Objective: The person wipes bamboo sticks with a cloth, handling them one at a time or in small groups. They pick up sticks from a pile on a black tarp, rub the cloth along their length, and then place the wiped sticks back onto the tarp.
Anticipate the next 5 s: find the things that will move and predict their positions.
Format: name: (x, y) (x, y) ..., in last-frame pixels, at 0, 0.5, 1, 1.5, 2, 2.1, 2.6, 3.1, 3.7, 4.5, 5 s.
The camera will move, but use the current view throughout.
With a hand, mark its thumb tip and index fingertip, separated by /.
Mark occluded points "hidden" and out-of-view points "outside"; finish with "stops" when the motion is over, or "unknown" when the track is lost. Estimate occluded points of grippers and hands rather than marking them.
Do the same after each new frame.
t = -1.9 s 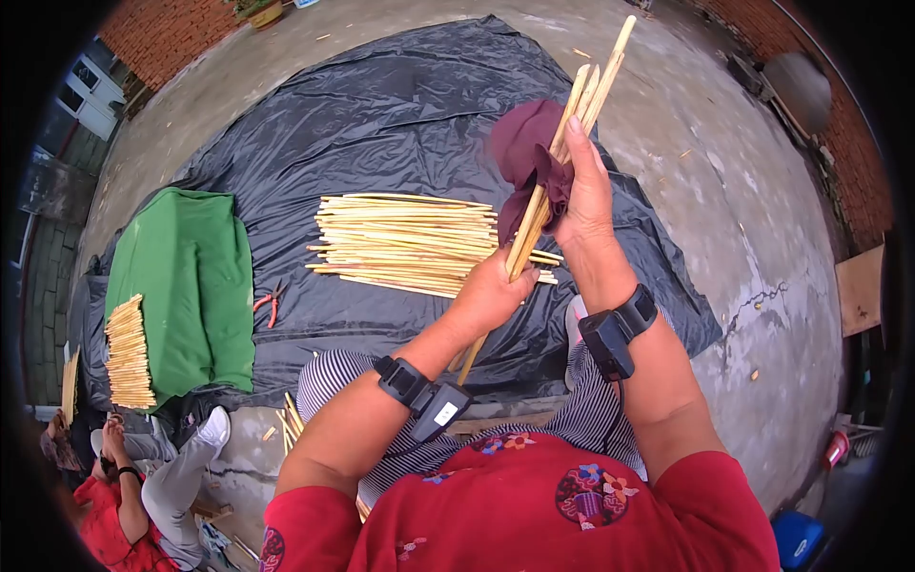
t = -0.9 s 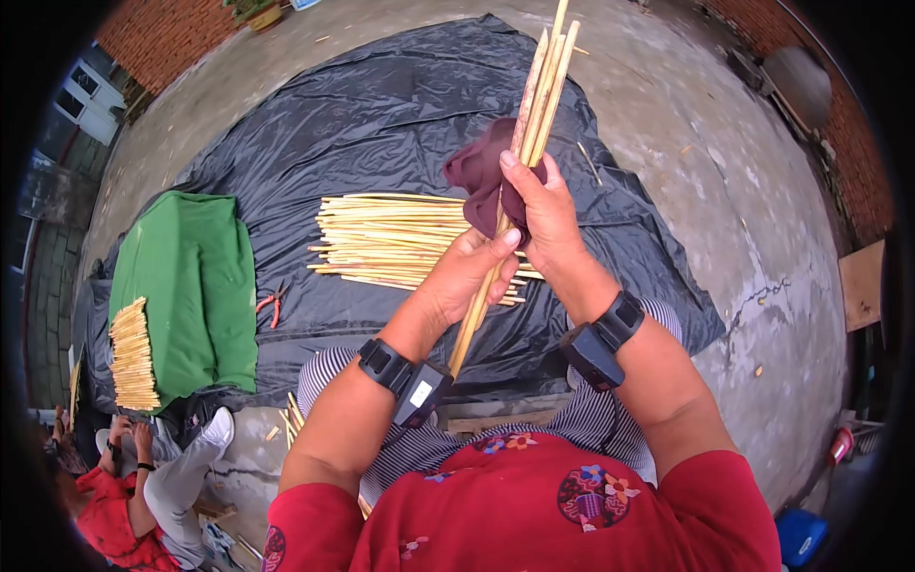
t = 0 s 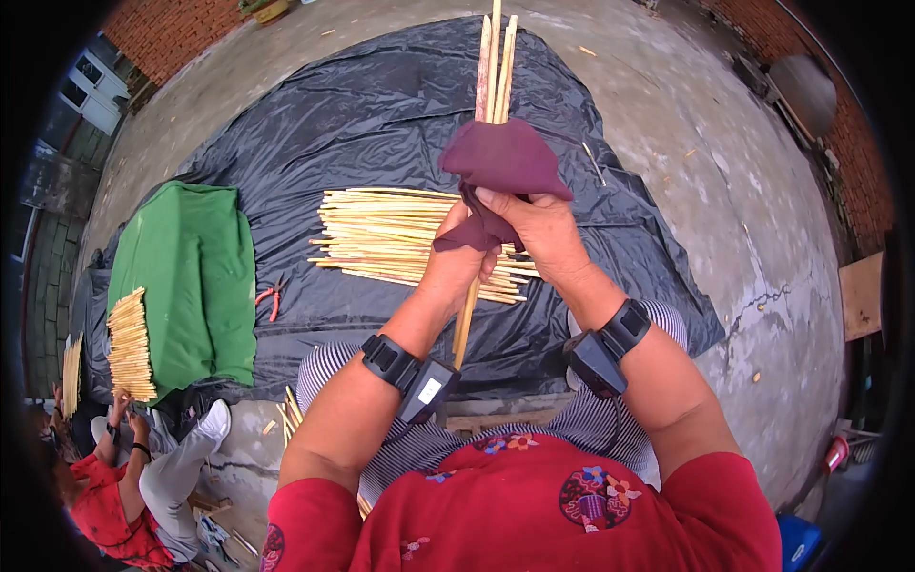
bunch of bamboo sticks: (483, 193) (492, 194) (535, 201) (481, 196) (496, 196) (491, 200) (531, 212) (482, 200) (475, 196) (483, 183) (509, 201)
maroon cloth: (497, 172) (509, 175) (581, 138) (518, 183) (527, 180) (514, 192) (613, 148) (528, 176) (505, 213) (460, 198) (487, 196)
left hand: (497, 216)/(498, 212) (512, 231)/(509, 218) (536, 241)/(535, 242) (491, 213)/(504, 233) (506, 228)/(514, 250) (502, 229)/(509, 246) (529, 252)/(531, 277) (495, 225)/(499, 231) (486, 227)/(492, 228) (484, 235)/(475, 228) (502, 244)/(507, 249)
right hand: (492, 191)/(492, 177) (499, 182)/(519, 152) (576, 122)/(554, 123) (506, 177)/(492, 175) (520, 162)/(509, 159) (501, 180)/(495, 172) (618, 113)/(617, 107) (503, 191)/(507, 151) (514, 164)/(509, 158) (476, 196)/(485, 177) (504, 175)/(490, 168)

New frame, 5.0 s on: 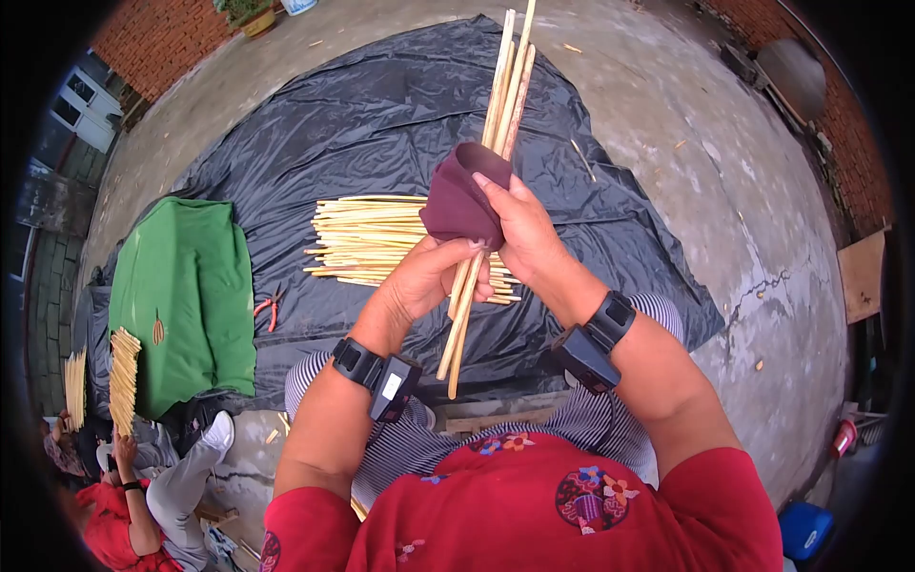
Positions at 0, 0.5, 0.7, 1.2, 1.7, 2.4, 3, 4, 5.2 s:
bunch of bamboo sticks: (486, 200) (500, 190) (511, 199) (497, 203) (484, 196) (533, 217) (496, 207) (480, 203) (512, 236)
maroon cloth: (465, 196) (480, 179) (502, 159) (508, 154) (489, 179) (629, 127) (542, 162) (502, 197) (621, 141)
left hand: (481, 242)/(488, 247) (506, 251)/(505, 250) (512, 259)/(509, 260) (508, 249)/(504, 258) (497, 244)/(495, 252) (495, 307)/(495, 299) (494, 260)/(494, 256) (503, 249)/(489, 250) (490, 295)/(489, 303)
right hand: (480, 175)/(467, 168) (522, 138)/(497, 145) (545, 130)/(526, 129) (550, 129)/(537, 126) (523, 150)/(518, 143) (661, 114)/(652, 110) (593, 136)/(580, 139) (499, 177)/(520, 159) (645, 121)/(648, 117)

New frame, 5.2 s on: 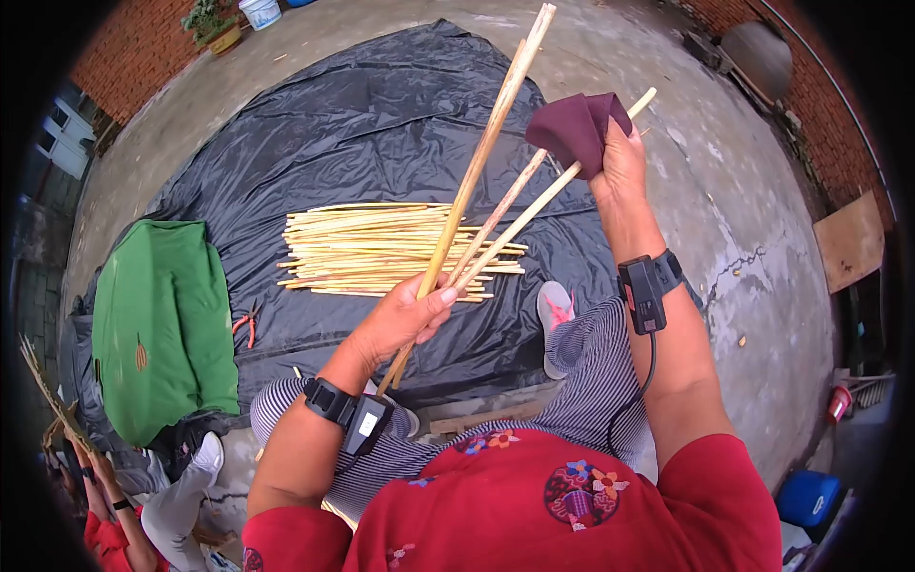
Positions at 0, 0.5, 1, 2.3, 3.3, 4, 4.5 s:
bunch of bamboo sticks: (472, 229) (467, 231) (410, 195) (453, 201) (475, 206) (499, 212) (477, 198)
maroon cloth: (576, 129) (652, 145) (550, 140) (461, 194) (491, 168) (553, 127) (516, 152)
left hand: (454, 288)/(455, 297) (436, 303)/(433, 311) (425, 252)/(432, 261) (480, 280)/(473, 275) (478, 269)/(455, 243) (487, 288)/(479, 289) (469, 255)/(487, 273)
right hand: (598, 107)/(602, 103) (669, 136)/(674, 141) (567, 120)/(556, 116) (448, 185)/(446, 169) (475, 154)/(488, 139) (543, 109)/(539, 99) (508, 130)/(493, 116)

